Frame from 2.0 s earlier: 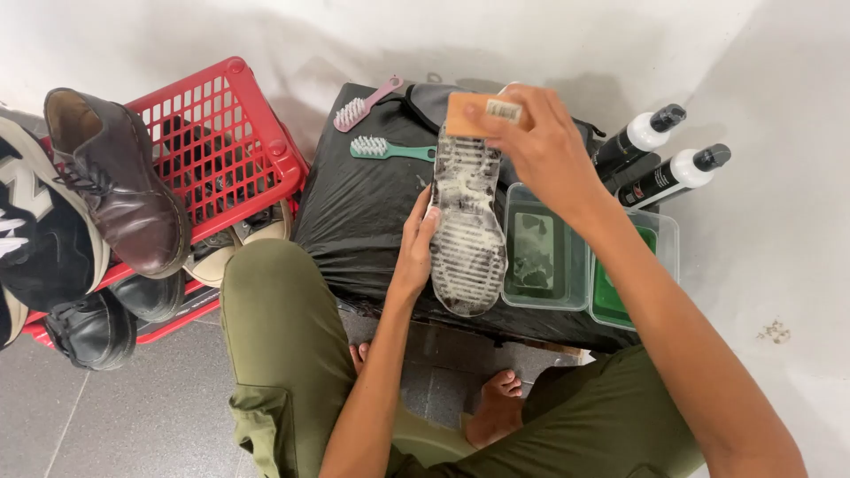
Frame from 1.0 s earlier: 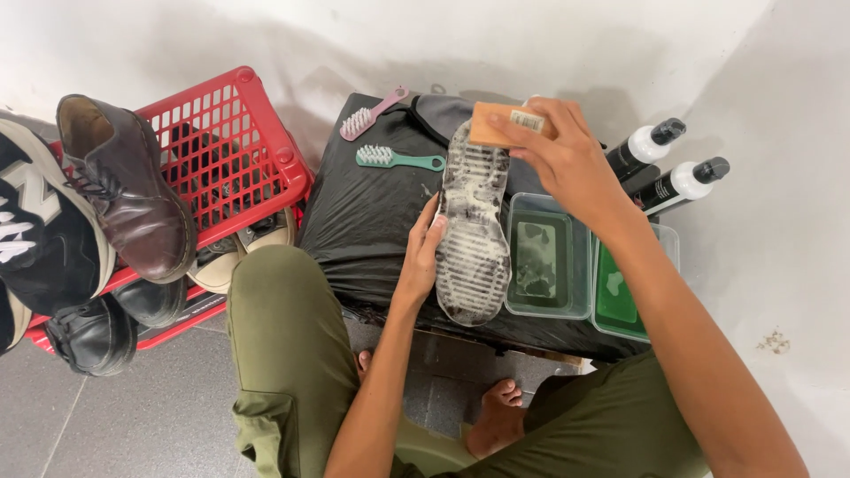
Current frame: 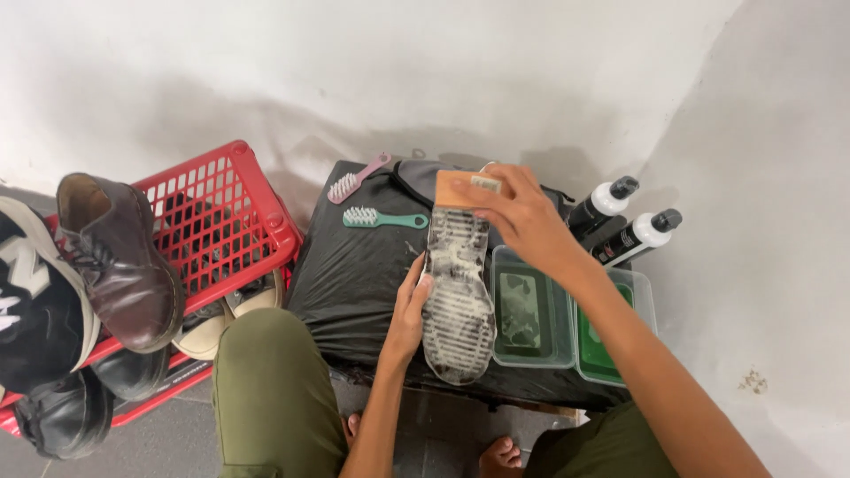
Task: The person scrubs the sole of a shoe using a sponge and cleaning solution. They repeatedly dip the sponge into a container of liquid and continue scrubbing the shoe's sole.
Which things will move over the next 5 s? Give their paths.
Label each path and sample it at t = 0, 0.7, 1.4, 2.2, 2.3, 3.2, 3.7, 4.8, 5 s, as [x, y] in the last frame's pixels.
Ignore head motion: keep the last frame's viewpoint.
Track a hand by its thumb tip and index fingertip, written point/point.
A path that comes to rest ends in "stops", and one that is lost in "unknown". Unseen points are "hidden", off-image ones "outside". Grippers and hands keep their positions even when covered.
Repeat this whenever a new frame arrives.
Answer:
shoe with ridged soapy sole: [458, 281] [454, 281] [450, 278] [442, 267] [443, 268] [441, 268] [433, 264] [420, 244] [428, 252]
orange wooden block scrub brush: [470, 190] [480, 201] [449, 256] [450, 260] [447, 255] [450, 267] [450, 290] [486, 235] [478, 246]
left hand: [435, 274]/[433, 245] [427, 271]/[424, 246] [418, 273]/[420, 247] [429, 285]/[409, 246] [430, 290]/[410, 246] [427, 287]/[407, 247] [410, 272]/[399, 244] [420, 219]/[393, 222] [423, 228]/[400, 234]
right hand: [478, 209]/[459, 189] [491, 218]/[469, 202] [454, 275]/[432, 257] [464, 279]/[442, 261] [460, 274]/[440, 258] [462, 292]/[438, 267] [464, 306]/[442, 282] [488, 260]/[480, 225] [485, 273]/[477, 236]

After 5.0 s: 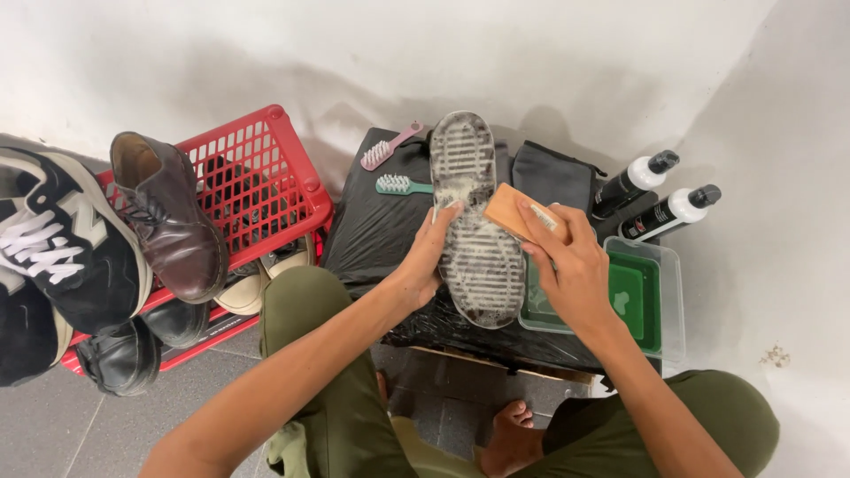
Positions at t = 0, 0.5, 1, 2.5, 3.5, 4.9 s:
shoe with ridged soapy sole: [474, 220] [466, 255] [468, 257] [461, 253] stops
orange wooden block scrub brush: [523, 216] [487, 250] [487, 255] [471, 276] [477, 270] [478, 257]
left hand: [476, 196]/[444, 203] [460, 232]/[428, 236] [450, 240]/[431, 212] [448, 232]/[455, 189] [451, 233]/[456, 192] [479, 289]/[477, 221]
right hand: [528, 242]/[522, 206] [486, 271]/[490, 242] [464, 288]/[456, 236] [468, 319]/[463, 261] [478, 313]/[465, 264] [475, 308]/[494, 253]

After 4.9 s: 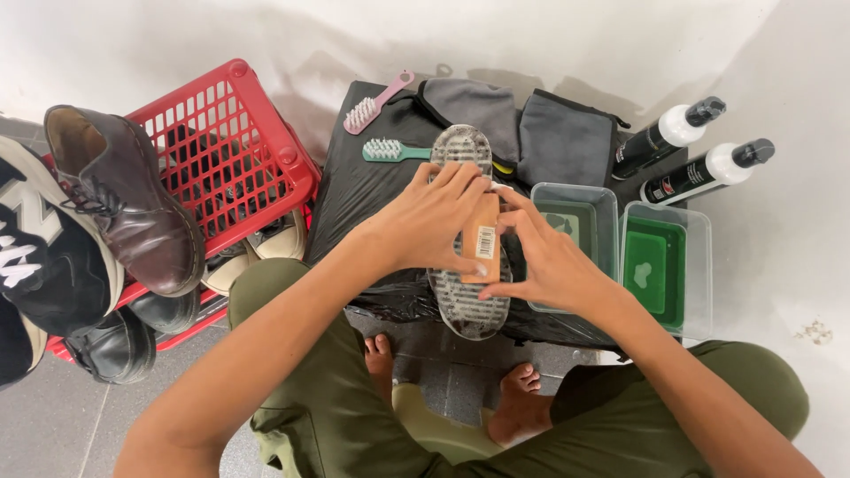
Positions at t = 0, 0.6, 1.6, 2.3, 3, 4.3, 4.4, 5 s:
orange wooden block scrub brush: [481, 239] [473, 231] [467, 224] [464, 239] [465, 232] [474, 241] [476, 247] [480, 236]
left hand: [483, 277]/[479, 195] [474, 274]/[480, 179] [465, 270]/[468, 175] [458, 287]/[466, 194] [463, 278]/[465, 186] [476, 288]/[477, 196] [473, 294]/[484, 200] [478, 285]/[488, 191]
right hand: [478, 299]/[499, 234] [478, 285]/[497, 223] [486, 280]/[492, 232] [486, 283]/[492, 251] [499, 277]/[491, 246] [506, 274]/[501, 257] [505, 273]/[501, 256] [511, 283]/[502, 254]

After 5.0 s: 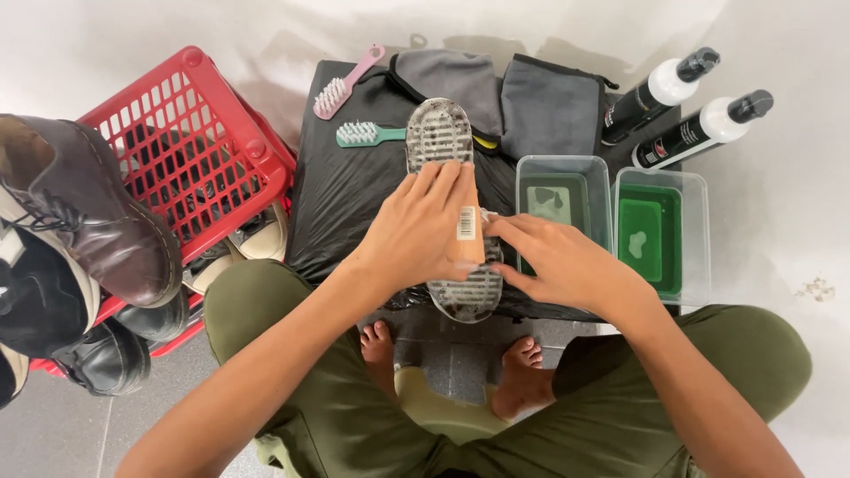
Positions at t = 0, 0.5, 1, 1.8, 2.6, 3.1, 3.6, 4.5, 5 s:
orange wooden block scrub brush: [464, 220] [468, 247] [449, 221] [451, 216] [450, 227] [458, 255] [470, 243] [443, 223] [456, 226]
left hand: [466, 272]/[468, 172] [467, 297]/[489, 201] [449, 270]/[459, 173] [451, 269]/[454, 165] [448, 275]/[453, 177] [449, 301]/[474, 207] [465, 292]/[484, 197] [440, 273]/[449, 177] [453, 275]/[461, 176]

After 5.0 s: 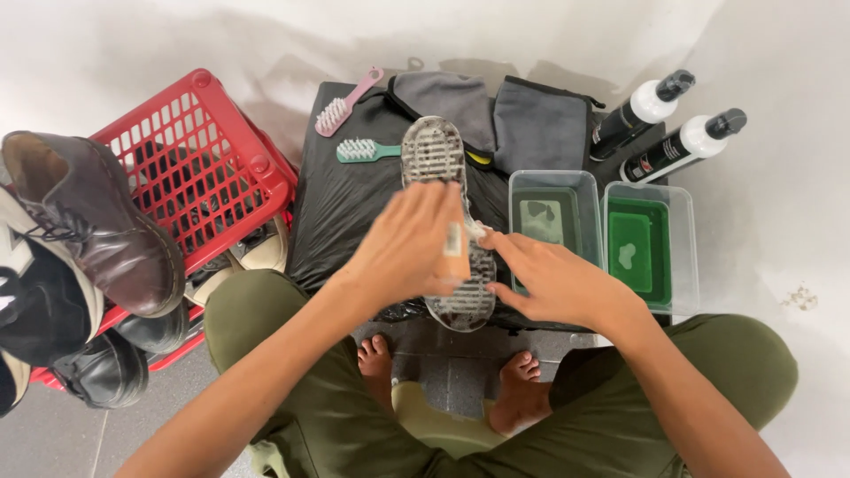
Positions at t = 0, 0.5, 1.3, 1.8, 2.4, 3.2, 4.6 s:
orange wooden block scrub brush: [450, 236] [466, 271] [469, 264] [460, 234] [445, 208] [439, 182] [452, 234]
left hand: [448, 284]/[455, 189] [457, 321]/[482, 227] [460, 312]/[485, 222] [455, 282]/[464, 188] [444, 257]/[443, 159] [446, 226]/[436, 132] [447, 283]/[456, 189]

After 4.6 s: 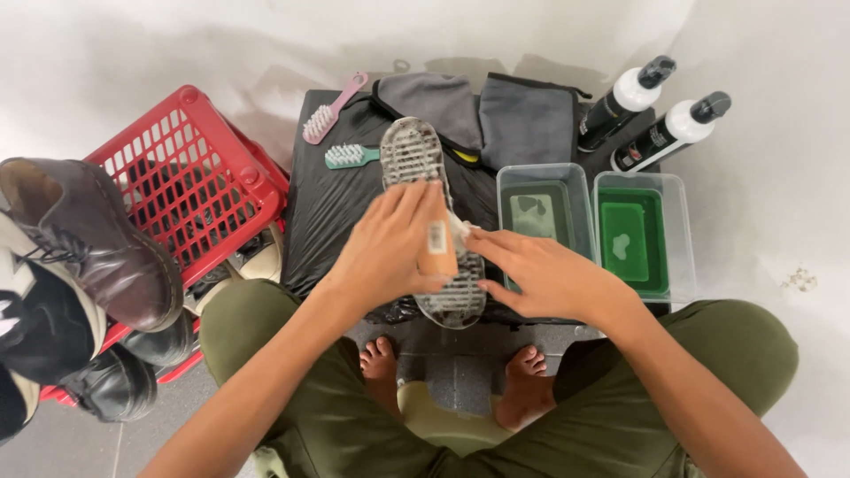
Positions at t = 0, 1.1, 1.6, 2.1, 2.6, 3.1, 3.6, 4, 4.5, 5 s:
orange wooden block scrub brush: [436, 234] [451, 263] [442, 268] [455, 297] [463, 236] [420, 281] [406, 251] [414, 280] [446, 273] [443, 308]
left hand: [434, 283]/[436, 189] [455, 309]/[444, 217] [446, 275]/[407, 171] [411, 215]/[389, 131] [421, 217]/[399, 120] [411, 210]/[380, 122] [404, 199]/[384, 127] [409, 208]/[382, 130] stops
right hand: [481, 284]/[469, 251] [455, 321]/[437, 218] [445, 312]/[433, 242] [471, 338]/[423, 299] [467, 278]/[442, 238] [432, 328]/[391, 286] [414, 296]/[376, 259] [427, 322]/[389, 290] [451, 317]/[423, 281] [450, 351]/[420, 317]

